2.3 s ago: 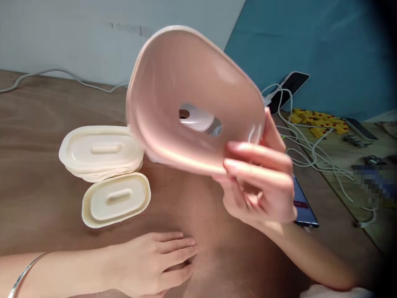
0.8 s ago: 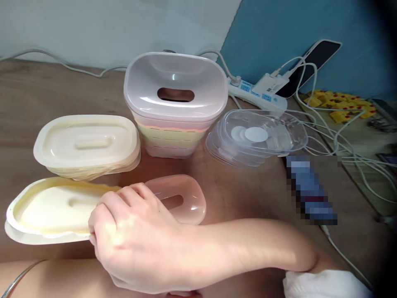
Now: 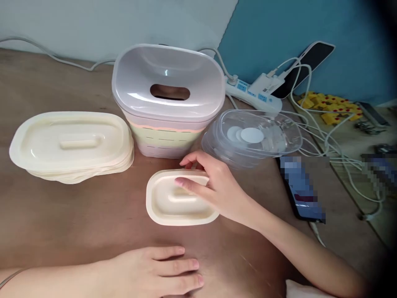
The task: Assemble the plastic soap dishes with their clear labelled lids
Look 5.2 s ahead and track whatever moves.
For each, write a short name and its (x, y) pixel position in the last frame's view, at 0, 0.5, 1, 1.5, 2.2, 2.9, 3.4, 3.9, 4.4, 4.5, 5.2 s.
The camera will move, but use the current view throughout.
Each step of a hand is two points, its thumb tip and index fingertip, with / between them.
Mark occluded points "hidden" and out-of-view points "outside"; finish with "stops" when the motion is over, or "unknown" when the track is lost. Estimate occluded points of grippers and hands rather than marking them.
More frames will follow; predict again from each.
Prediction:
pink slotted soap dish: (178, 183) (185, 166) (195, 185) (199, 202) (176, 209) (174, 205) (175, 205) (173, 207) (174, 206) (174, 207) (173, 210)
cream soap dish base: (182, 197) (181, 195) (184, 224) (161, 216) (186, 218) (179, 210) (185, 214) (178, 219) (180, 217) (180, 217) (185, 216)
clear labelled lid: (259, 132) (259, 132) (259, 132) (259, 132) (259, 132) (259, 132) (259, 132) (255, 134) (259, 136) (257, 135) (206, 218)
left hand: outside/(199, 293) outside/(197, 297) (163, 252)/(180, 259) (163, 241)/(165, 252) (160, 232)/(166, 185) (155, 217)/(170, 184) (158, 215)/(166, 180) (157, 216)/(163, 180) (154, 213)/(163, 180) (155, 213)/(163, 178) (156, 228)/(158, 172)
right hand: (177, 178)/(182, 168) (201, 217)/(194, 169) (203, 207)/(210, 172) (203, 233)/(228, 187) (185, 240)/(200, 193) (181, 236)/(195, 188) (270, 176)/(284, 167) (285, 147)/(271, 150) (264, 156)/(255, 162) (265, 161)/(255, 163) (262, 235)/(254, 198)

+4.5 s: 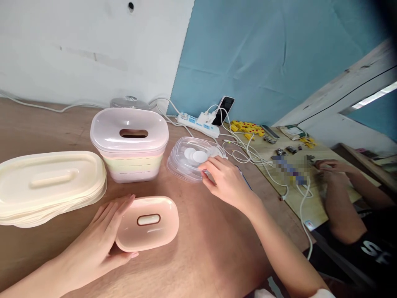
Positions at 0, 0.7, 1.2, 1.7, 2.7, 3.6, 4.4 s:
pink slotted soap dish: (148, 223) (148, 228) (149, 218) (149, 216) (148, 215) (188, 100) hidden
cream soap dish base: (148, 220) (151, 221) (151, 210) hidden hidden hidden hidden
clear labelled lid: (200, 155) (165, 215) (151, 216) (151, 213) (150, 211) (195, 92) hidden
left hand: (131, 236)/(136, 198) (132, 250)/(131, 194) (134, 237)/(135, 194) (133, 233)/(134, 192) (131, 230)/(133, 191) (129, 234)/(143, 210) (124, 233)/(141, 221)
right hand: (206, 171)/(201, 174) (195, 213)/(188, 192) (157, 200)/(149, 196) (155, 188)/(154, 188) (152, 185)/(152, 188) (194, 116)/(195, 82) (164, 123)/(157, 89)

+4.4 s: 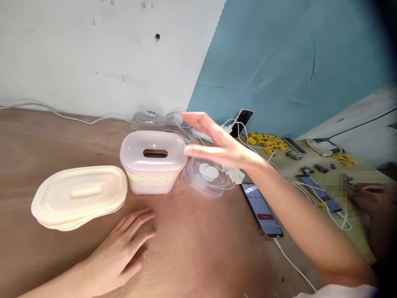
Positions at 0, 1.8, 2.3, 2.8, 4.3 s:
lavender slotted soap dish: (154, 151) (174, 228) (166, 236) (159, 242) (156, 248)
cream soap dish base: (81, 193) hidden (153, 257) (159, 241) (162, 243)
right hand: (186, 148)/(180, 115) (179, 258)/(190, 203) (173, 276)/(189, 210) (168, 275)/(179, 216) (165, 293)/(165, 233)

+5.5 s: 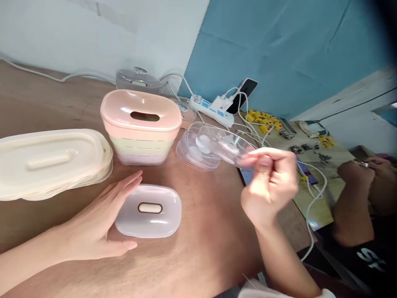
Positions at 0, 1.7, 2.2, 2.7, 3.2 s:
lavender slotted soap dish: (148, 211) (135, 217) (145, 215) (146, 214) (277, 53)
cream soap dish base: (150, 209) (137, 210) (142, 209) hidden hidden
clear labelled lid: (228, 147) (139, 214) (148, 213) (149, 211) (296, 52)
left hand: (131, 228)/(141, 181) (130, 251)/(140, 182) (129, 237)/(139, 184) unknown
right hand: (265, 157)/(248, 160) (137, 201)/(139, 188) (142, 244)/(144, 200) (155, 250)/(153, 209) (232, 140)/(315, 72)

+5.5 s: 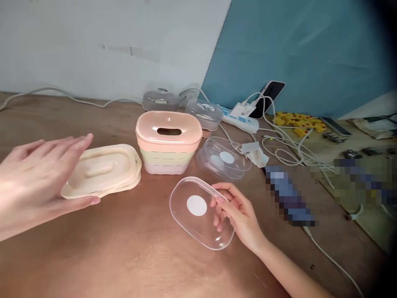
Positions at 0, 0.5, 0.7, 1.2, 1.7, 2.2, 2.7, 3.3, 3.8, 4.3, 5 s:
clear labelled lid: (202, 213) (215, 199) (215, 197) (176, 230) (174, 224) stops
cream soap dish base: hidden hidden (179, 241) (184, 219) (179, 221) (180, 221) (179, 219) (178, 219) (177, 218) (177, 216) (177, 215)
right hand: (215, 196)/(213, 190) (234, 187)/(215, 176) (241, 187)/(217, 172) (208, 253)/(190, 245) (190, 253)/(189, 210) (189, 257)/(192, 201) (188, 254)/(191, 200) (186, 261)/(189, 202) (185, 254)/(188, 202) (185, 254)/(184, 206) (185, 251)/(190, 219)

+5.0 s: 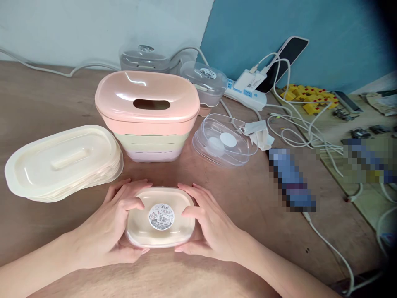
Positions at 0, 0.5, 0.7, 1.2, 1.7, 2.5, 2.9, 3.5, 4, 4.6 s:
clear labelled lid: (161, 217) (160, 213) (162, 205) (160, 206) (160, 206) (159, 206) (159, 206) (159, 205) (159, 206) (147, 216)
cream soap dish base: (161, 219) (160, 216) (158, 209) (159, 209) (159, 209) (158, 209) (158, 210) (158, 209) (158, 209) (144, 217)
left hand: (142, 234)/(145, 209) (145, 229)/(148, 196) (140, 229)/(144, 199) (136, 229)/(139, 224) (136, 232)/(142, 222) (137, 228)/(145, 218) (135, 239)/(139, 220) (133, 232)/(140, 220) (132, 231)/(141, 219) (138, 239)/(134, 198)
right hand: (175, 250)/(181, 215) (185, 233)/(188, 230) (190, 227)/(186, 225) (186, 242)/(184, 227) (186, 230)/(180, 227) (186, 232)/(180, 224) (184, 229)/(179, 220) (183, 228)/(175, 210) (192, 221)/(178, 213) (164, 150)/(188, 51)

